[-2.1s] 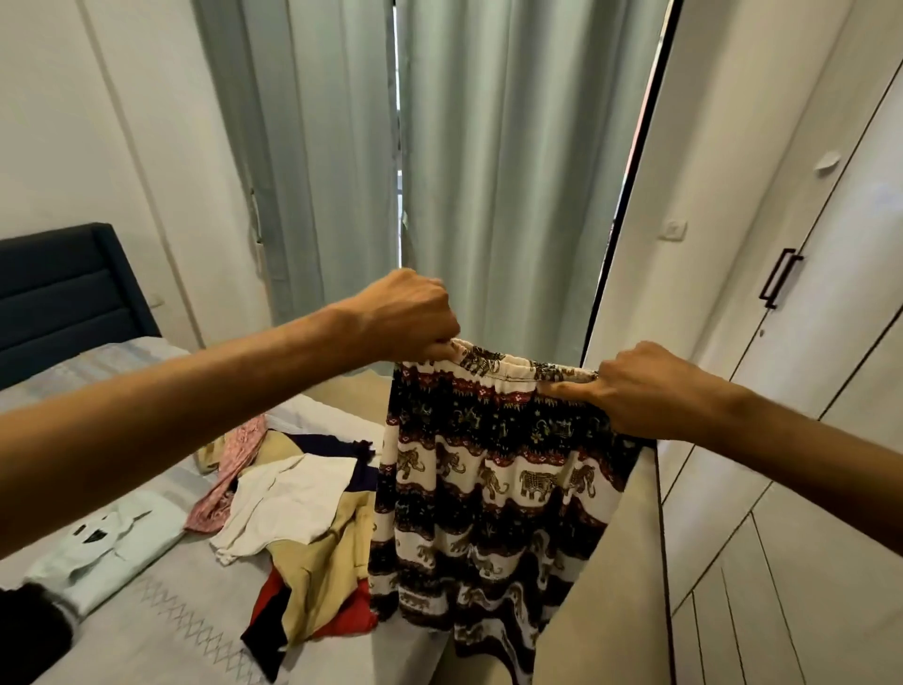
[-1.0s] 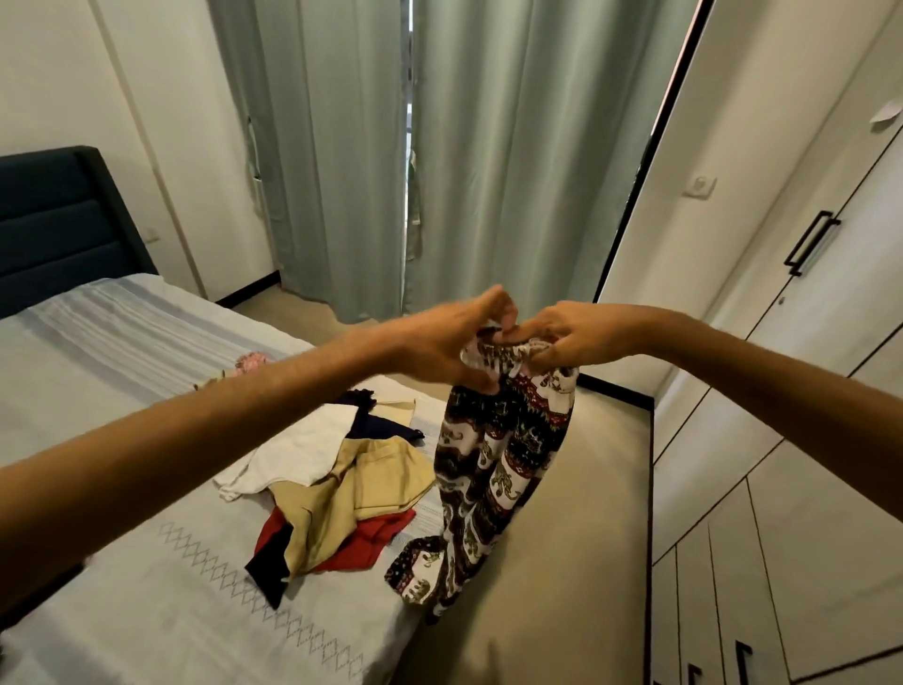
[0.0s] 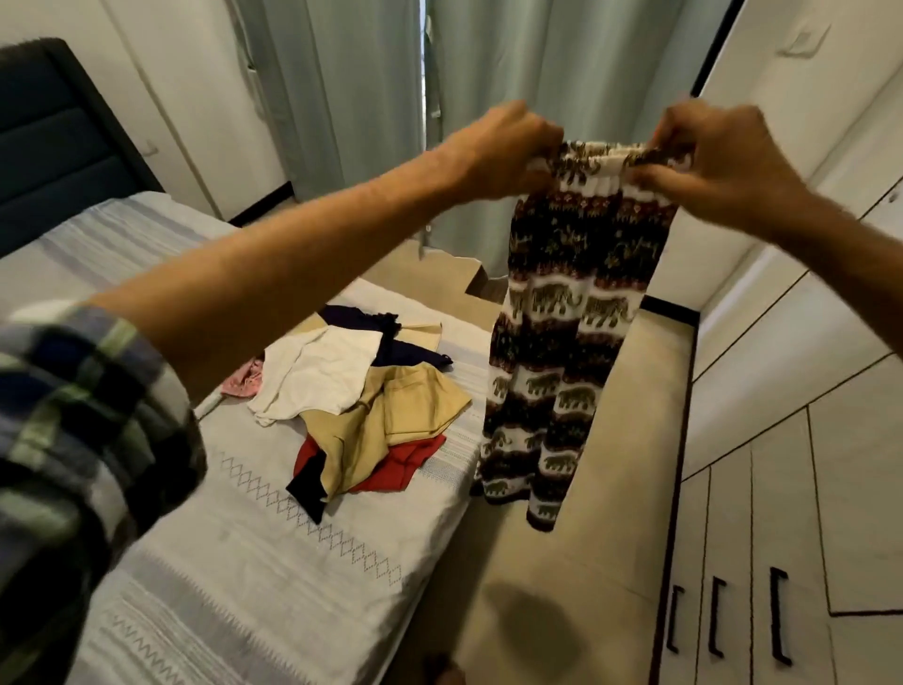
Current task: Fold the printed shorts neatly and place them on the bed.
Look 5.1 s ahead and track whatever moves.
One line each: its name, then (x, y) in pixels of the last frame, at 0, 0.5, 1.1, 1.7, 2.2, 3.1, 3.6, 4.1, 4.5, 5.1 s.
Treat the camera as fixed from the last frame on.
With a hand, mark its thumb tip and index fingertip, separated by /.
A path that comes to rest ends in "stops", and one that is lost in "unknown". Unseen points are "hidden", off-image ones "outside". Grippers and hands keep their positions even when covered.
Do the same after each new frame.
elephant-print pants: (564, 325) (312, 280) (210, 605) (230, 639) (261, 609) (255, 622) (247, 629) (253, 630) (251, 626) (238, 631)
left hand: (550, 167)/(548, 154) (156, 102)/(160, 78) outside outside outside outside outside outside outside outside
right hand: (633, 178)/(651, 151) (179, 86)/(247, 57) outside outside/(253, 677) (281, 657)/(280, 635) (290, 641)/(286, 642) (298, 662)/(293, 647) (309, 643)/(301, 643) (333, 595)/(305, 611) (328, 561)/(320, 561)

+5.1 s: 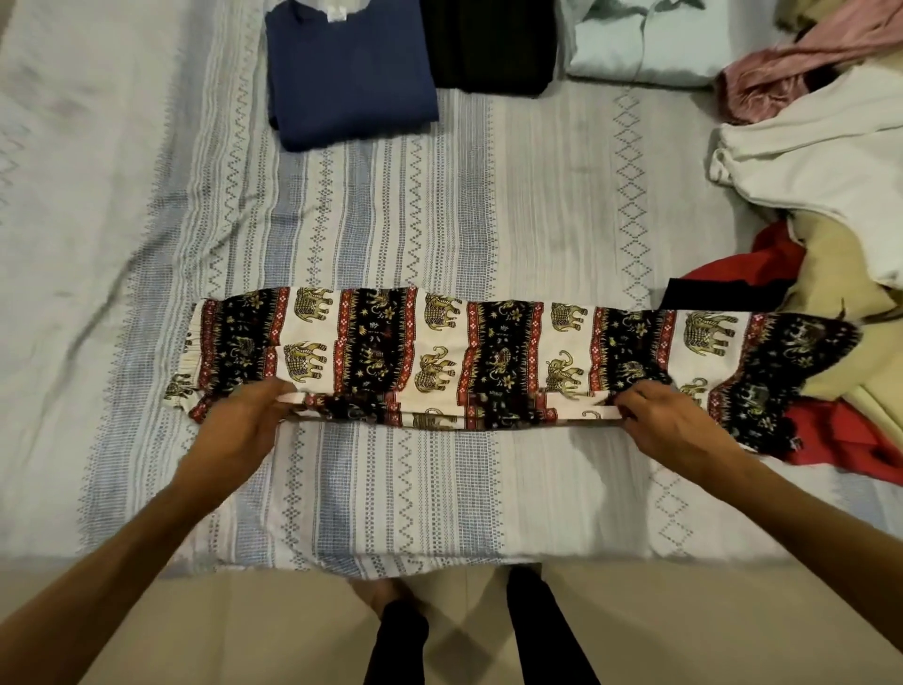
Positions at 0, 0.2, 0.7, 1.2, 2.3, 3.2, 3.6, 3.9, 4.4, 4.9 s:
elephant-print pants: (501, 362) (510, 322) outside (460, 177) (380, 324) (333, 346) (348, 347) (360, 344) (381, 338) (372, 334)
left hand: (283, 407)/(303, 396) (250, 295)/(270, 284) outside outside (171, 465)/(175, 417) (194, 499)/(204, 457) (500, 408)/(503, 378) (546, 388)/(531, 368) (587, 322)/(562, 313) (528, 295)/(534, 298)
right hand: (630, 416)/(622, 405) (695, 313)/(676, 296) outside (873, 114)/(850, 90) (576, 407)/(551, 376) (530, 419)/(519, 394) (568, 398)/(552, 353) (598, 377)/(587, 347) (557, 377)/(569, 384) (533, 413)/(520, 377)

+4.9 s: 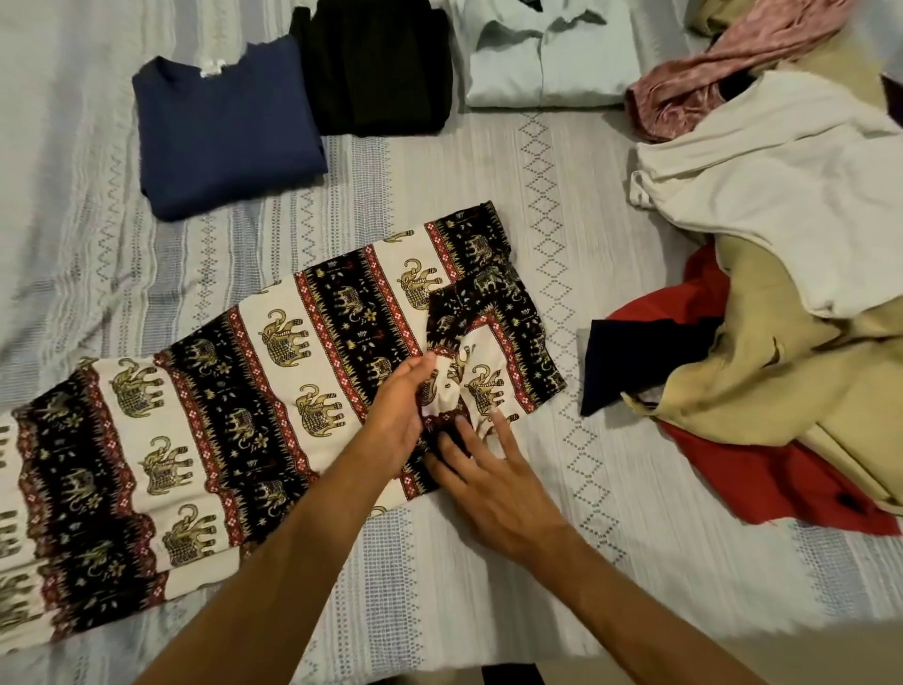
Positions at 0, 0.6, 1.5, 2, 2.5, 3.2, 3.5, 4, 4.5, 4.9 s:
elephant-print pants: (247, 431) (256, 426) (263, 429) (259, 430) (271, 428) (264, 430) (264, 428) (262, 431) (258, 419) (261, 413)
left hand: (433, 359)/(444, 360) (412, 365)/(422, 361) (415, 365)/(427, 361) (507, 432)/(513, 413) (428, 485)/(423, 457) (446, 459)/(425, 436) (445, 457)/(449, 424) (451, 494)/(448, 481) (405, 395)/(332, 350) (419, 446)/(341, 387)
right hand: (452, 495)/(435, 452) (548, 374)/(570, 362) (571, 410)/(589, 435) (524, 374)/(530, 381) (587, 371)/(577, 361) (589, 362)/(580, 352) (591, 356)/(583, 339) (568, 395)/(584, 389) (467, 295)/(496, 269) (511, 224)/(507, 233)

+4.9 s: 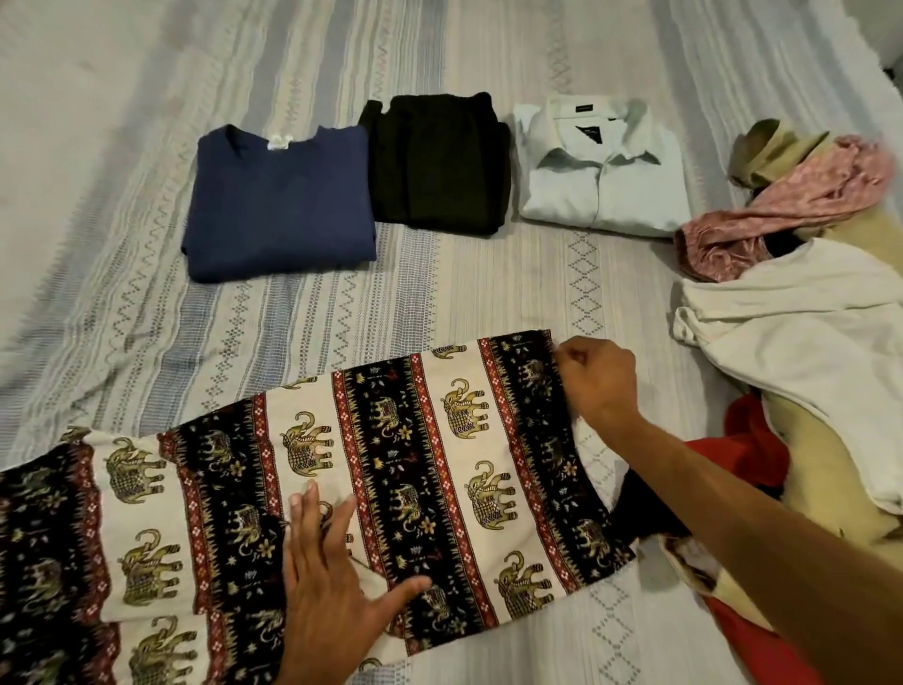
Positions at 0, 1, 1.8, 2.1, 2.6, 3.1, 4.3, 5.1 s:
elephant-print pants: (261, 525) (263, 528) (253, 537) (246, 555) (247, 554) (253, 548) (244, 549) (232, 565)
left hand: (432, 587)/(352, 496) (420, 590)/(364, 505) outside/(237, 675) outside/(286, 642) (376, 607)/(396, 554) outside/(178, 670) outside outside
right hand: (557, 347)/(551, 353) (598, 478)/(597, 493) (618, 550)/(629, 549) (649, 519)/(639, 528) (645, 511)/(641, 520) (595, 548)/(605, 539) (631, 549)/(626, 546) (502, 661)/(516, 581)

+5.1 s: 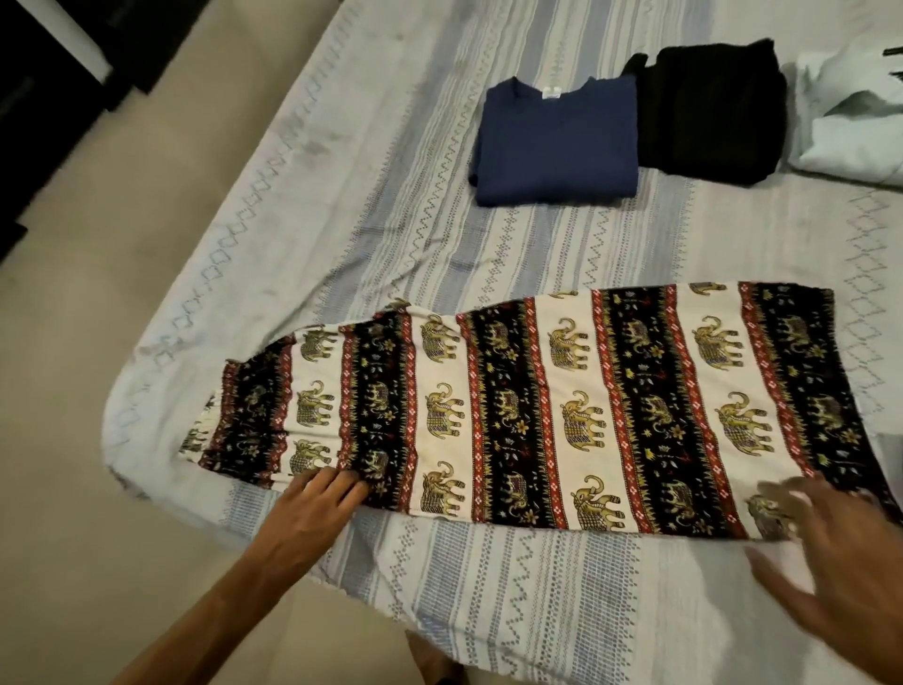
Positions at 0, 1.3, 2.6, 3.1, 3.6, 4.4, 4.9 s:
elephant-print pants: (508, 412) (508, 417) (521, 413) (522, 408) (521, 442) (522, 436) (525, 449)
left hand: (319, 524)/(351, 489) (400, 318)/(407, 298) (401, 317)/(388, 307) (401, 315)/(392, 293) (390, 401)/(400, 392) (386, 409)/(394, 396) (397, 446)/(402, 428)
right hand: (753, 546)/(770, 489) (593, 315)/(582, 292) (783, 307)/(789, 308) (825, 304)/(820, 302) (814, 419)/(776, 381) (859, 395)/(827, 371) (880, 476)/(853, 444)

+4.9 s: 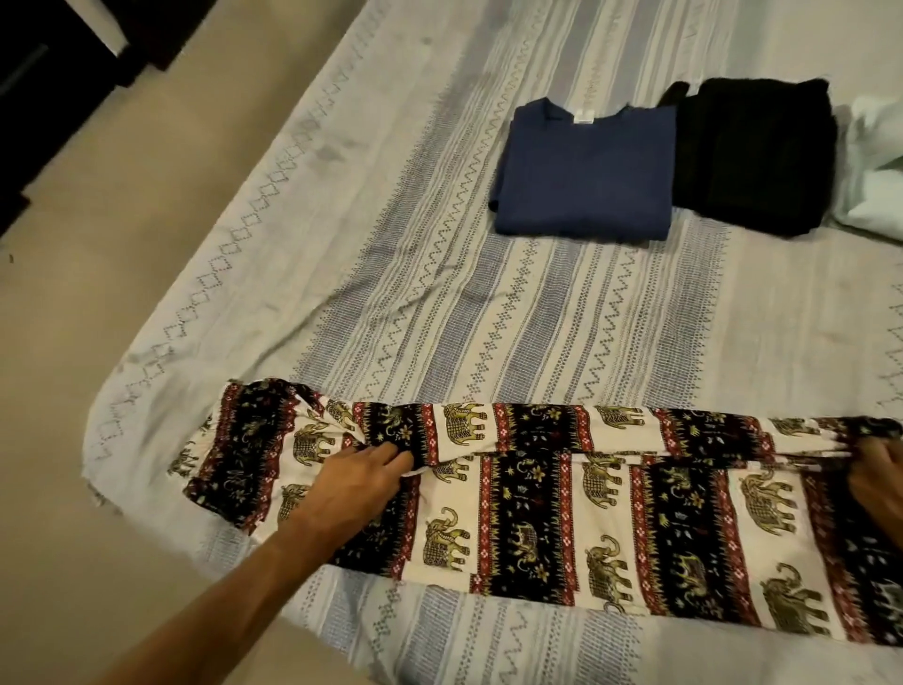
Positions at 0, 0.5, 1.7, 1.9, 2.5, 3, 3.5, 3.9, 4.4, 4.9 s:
elephant-print pants: (525, 501) (519, 495) (521, 495) (499, 500) (334, 478) (341, 482) (335, 478) (356, 482) (359, 480) (351, 479)
left hand: (390, 490)/(397, 473) (455, 473)/(444, 408) (618, 489)/(604, 426) (596, 422)/(590, 400) (177, 363)/(276, 382) (282, 403)/(279, 401) (262, 394)/(262, 380) (341, 450)/(341, 385) (299, 472)/(349, 442) (237, 472)/(255, 469)
right hand: outside/(876, 528) (828, 529)/(835, 508) (870, 415)/(874, 440) (764, 386)/(766, 403) (209, 404)/(233, 414) (266, 559)/(288, 532) (322, 485)/(350, 449) (406, 429)/(421, 422) (333, 562)/(308, 517) (267, 605)/(249, 558)

